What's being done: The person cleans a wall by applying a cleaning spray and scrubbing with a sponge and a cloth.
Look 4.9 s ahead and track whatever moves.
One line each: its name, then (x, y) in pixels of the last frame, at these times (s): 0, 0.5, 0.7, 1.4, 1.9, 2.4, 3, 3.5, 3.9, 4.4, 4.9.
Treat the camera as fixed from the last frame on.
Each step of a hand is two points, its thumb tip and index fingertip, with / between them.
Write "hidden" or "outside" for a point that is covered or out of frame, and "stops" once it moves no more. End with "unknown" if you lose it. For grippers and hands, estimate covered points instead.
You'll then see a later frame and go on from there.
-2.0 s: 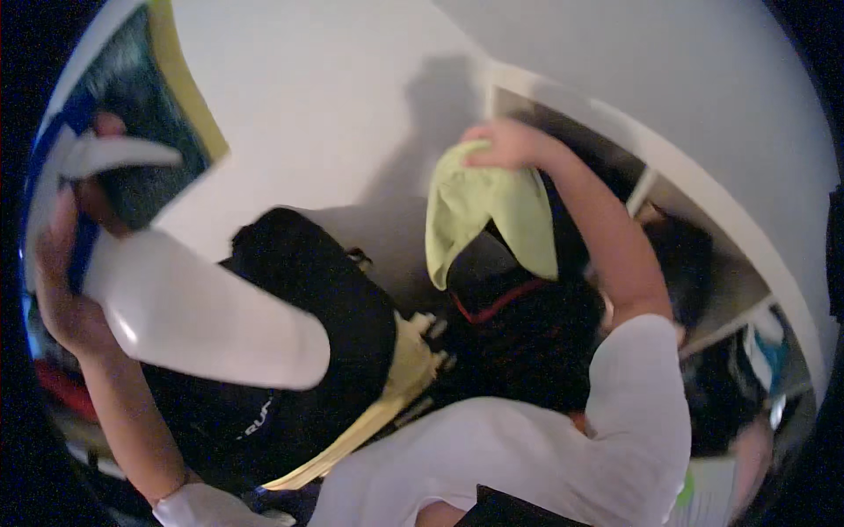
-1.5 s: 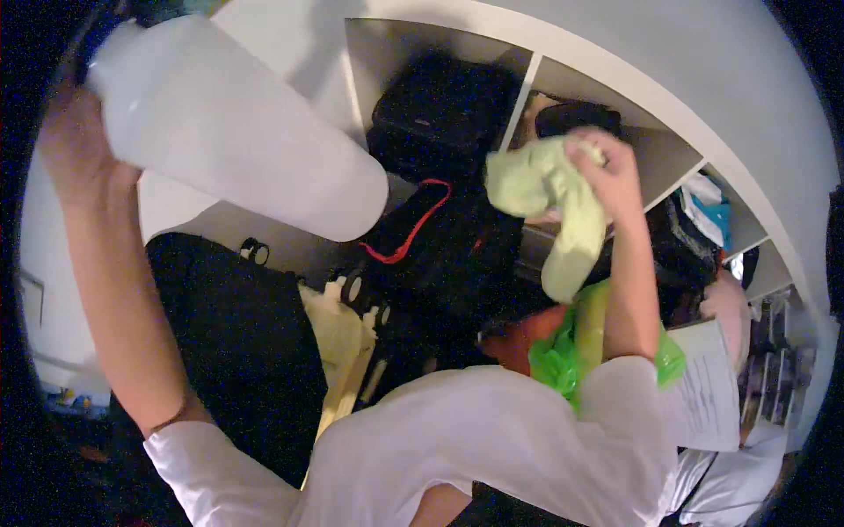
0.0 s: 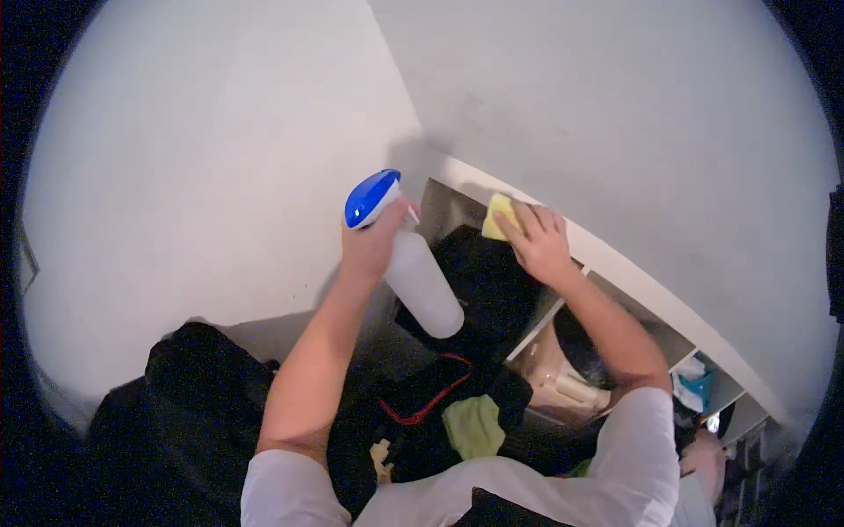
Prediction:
white spray bottle with blue top: (411, 263) (385, 250) (387, 238) (392, 237) (388, 253) (363, 237) (381, 247) (365, 249) (386, 269) (382, 292) (425, 370)
yellow and green sponge: (501, 217) (487, 101) (497, 93) (488, 90) (495, 131) (508, 83) (487, 49) (474, 71) (435, 30) (522, 85) (619, 175)
left hand: (397, 199)/(404, 201) (393, 188)/(393, 176) (396, 179)/(397, 173) (401, 178)/(400, 186) (401, 191)/(397, 193) (375, 170)/(371, 170) (391, 184)/(383, 176) (386, 192)/(377, 186) (401, 219)/(394, 208) (395, 245)/(391, 236) (458, 331)/(457, 297)
right hand: (522, 231)/(517, 207) (489, 117)/(486, 108) (484, 111)/(482, 102) (471, 106)/(467, 101) (509, 147)/(494, 131) (502, 109)/(497, 102) (462, 74)/(454, 68) (460, 98)/(453, 87) (445, 61)/(434, 49) (451, 128)/(445, 114) (616, 195)/(607, 176)

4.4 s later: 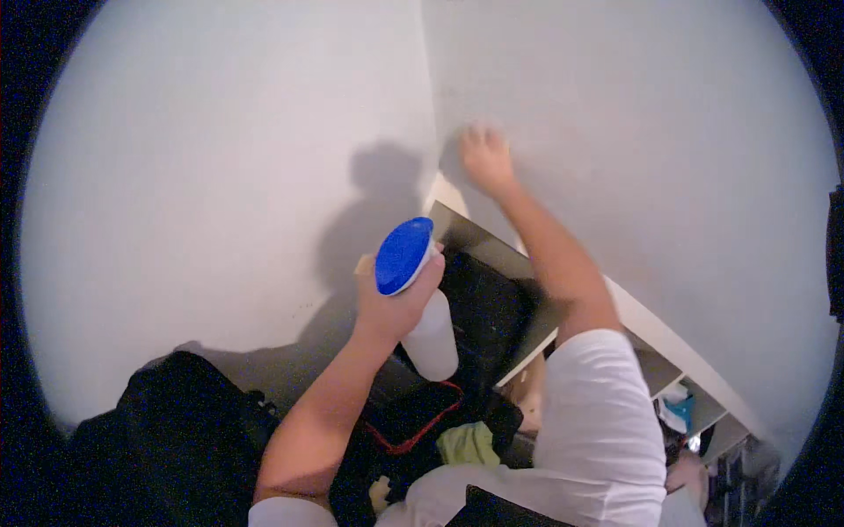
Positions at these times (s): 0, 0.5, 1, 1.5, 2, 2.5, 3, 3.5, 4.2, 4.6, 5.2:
white spray bottle with blue top: (422, 306) (474, 383) (477, 376) (494, 399) (492, 376) (463, 352) (431, 327) (426, 309) (418, 297) (422, 302) (426, 306)
yellow and green sponge: (561, 123) (637, 214) (608, 164) (546, 294) (527, 347) (553, 297) (566, 168) (533, 97) (533, 128) (531, 128) (511, 131)
left hand: (441, 259)/(435, 251) (510, 344)/(509, 313) (499, 332)/(504, 300) (520, 342)/(525, 285) (500, 307)/(506, 287) (463, 271)/(468, 275) (425, 244)/(431, 247) (440, 243)/(434, 244) (440, 229)/(430, 232) (447, 234)/(439, 233) (444, 235)/(435, 232)
right hand: (479, 154)/(475, 139) (632, 231)/(627, 213) (610, 194)/(607, 183) (569, 274)/(570, 264) (558, 334)/(540, 321) (552, 315)/(560, 300) (526, 185)/(527, 178) (528, 118)/(527, 107) (528, 137)/(521, 127) (524, 138)/(517, 128) (508, 147)/(503, 137)

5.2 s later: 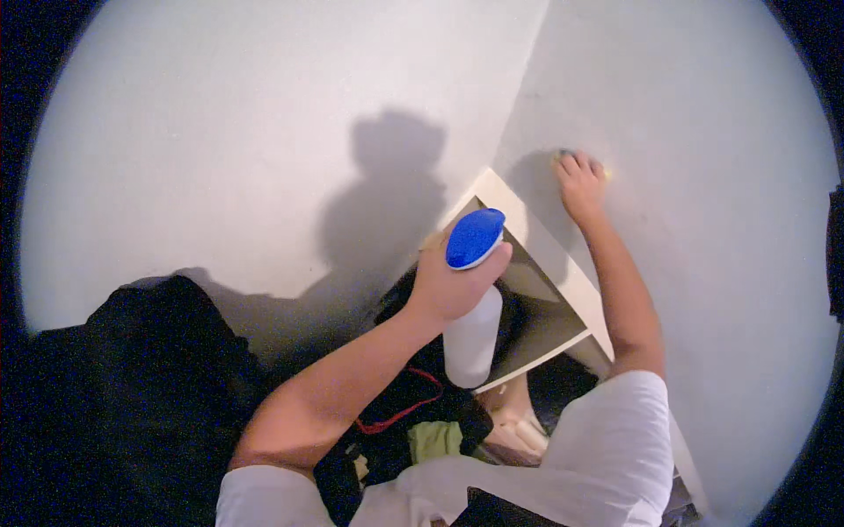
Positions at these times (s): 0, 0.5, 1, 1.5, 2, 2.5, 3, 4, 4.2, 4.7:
white spray bottle with blue top: (472, 304) (475, 279) (484, 271) (474, 262) (469, 278) (480, 380) (508, 446) (592, 437) (597, 441) (587, 449)
yellow and green sponge: (571, 161) (583, 109) (574, 108) (562, 124) (559, 130) (515, 340) (548, 398) (620, 224) (631, 239) (637, 242)
left hand: (511, 244)/(499, 238) (493, 221)/(488, 228) (500, 215)/(492, 221) (496, 209)/(484, 204) (497, 230)/(487, 218) (521, 337)/(520, 323) (541, 454)/(558, 402) (625, 203)/(615, 213) (629, 218)/(621, 227) (645, 217)/(634, 225)
right hand: (564, 175)/(562, 164) (586, 130)/(583, 112) (535, 120)/(538, 114) (545, 135)/(545, 129) (545, 136)/(543, 129) (536, 344)/(532, 326) (497, 435)/(519, 404) (593, 422)/(613, 391) (601, 430)/(619, 401) (594, 438)/(606, 412)

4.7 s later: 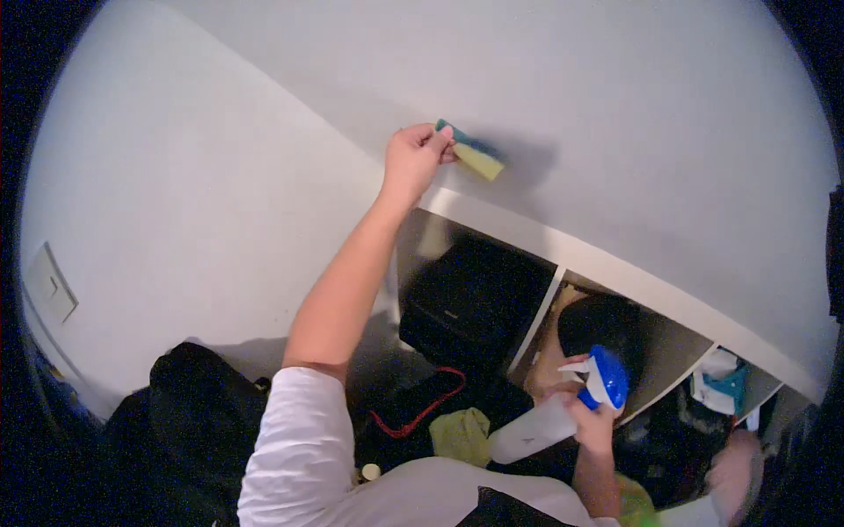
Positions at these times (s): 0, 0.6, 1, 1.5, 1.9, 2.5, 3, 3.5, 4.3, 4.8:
white spray bottle with blue top: (554, 416) (552, 418) (561, 435) (567, 447) (562, 433) (551, 324) (559, 344) (540, 344) (476, 287) (487, 296)
yellow and green sponge: (471, 152) (461, 154) (453, 155) (466, 158) (452, 161) (576, 212) (541, 199) (452, 181) (406, 180) (435, 179)
left hand: (450, 125)/(456, 139) (445, 126)/(446, 140) (437, 139)/(430, 153) (450, 134)/(435, 139) (442, 139)/(428, 146) (550, 186)/(537, 185) (529, 172)/(518, 179) (441, 161)/(435, 163) (403, 164)/(395, 172) (410, 164)/(406, 172)
right hand: (558, 401)/(575, 362) (556, 400)/(576, 362) (572, 415)/(592, 380) (579, 431)/(602, 392) (572, 419)/(596, 381) (557, 307)/(574, 266) (565, 323)/(580, 292) (537, 321)/(544, 293) (473, 261)/(473, 243) (480, 277)/(483, 244)

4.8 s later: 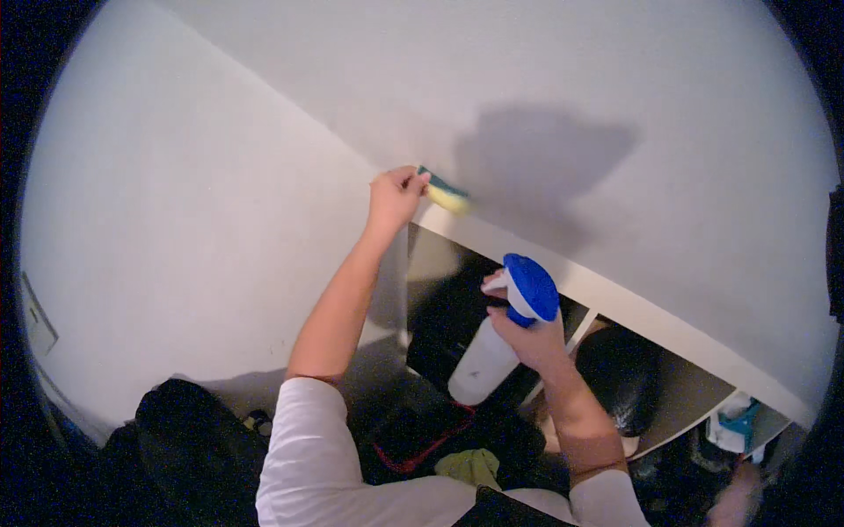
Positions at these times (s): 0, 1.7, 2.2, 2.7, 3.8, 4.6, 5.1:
white spray bottle with blue top: (498, 337) (517, 363) (508, 354) (493, 305) (522, 366) (450, 280) (462, 316)
yellow and green sponge: (444, 191) (432, 181) (408, 175) (421, 178) (400, 179) (353, 150) (338, 147)
left hand: (416, 172)/(412, 181) (410, 162)/(406, 174) (395, 162)/(394, 171) (400, 162)/(401, 174) (393, 166)/(389, 171) (330, 133)/(326, 139) (321, 123)/(316, 129)
right hand: (491, 313)/(497, 274) (520, 337)/(530, 299) (511, 331)/(516, 295) (483, 285)/(488, 258) (527, 343)/(531, 311) (430, 245)/(433, 212) (452, 289)/(454, 255)

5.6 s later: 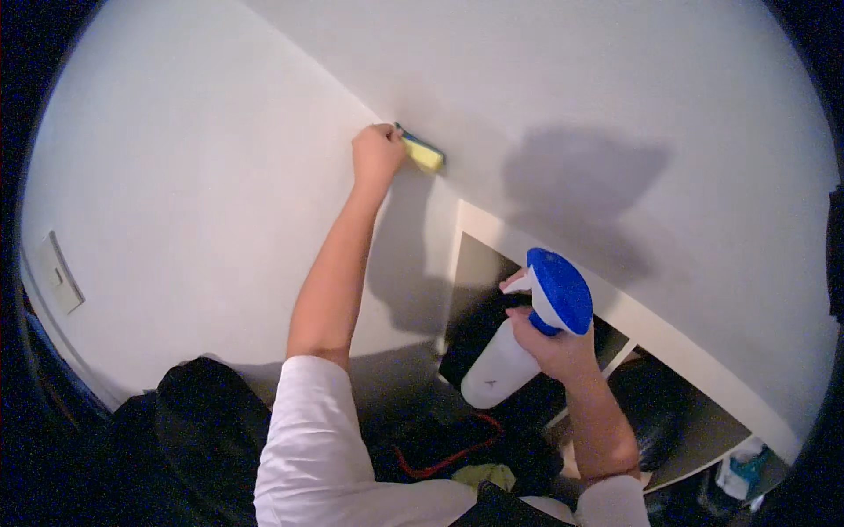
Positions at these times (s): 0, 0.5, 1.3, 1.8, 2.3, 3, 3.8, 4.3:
white spray bottle with blue top: (521, 340) (538, 348) (574, 383) (574, 381) (571, 379) (573, 389) (604, 406) (592, 414)
yellow and green sponge: (421, 150) (421, 151) (508, 210) (523, 228) (540, 233) (533, 232) (576, 247) (568, 244)
left hand: (397, 130)/(393, 135) (400, 128)/(396, 131) (485, 189)/(483, 195) (506, 211)/(503, 221) (521, 214)/(519, 227) (519, 214)/(517, 222) (552, 228)/(554, 241) (549, 223)/(551, 233)
right hand: (517, 320)/(520, 287) (535, 328)/(540, 289) (577, 357)/(589, 333) (582, 354)/(595, 332) (584, 354)/(595, 333) (587, 360)/(599, 337) (616, 384)/(638, 353) (609, 389)/(630, 360)

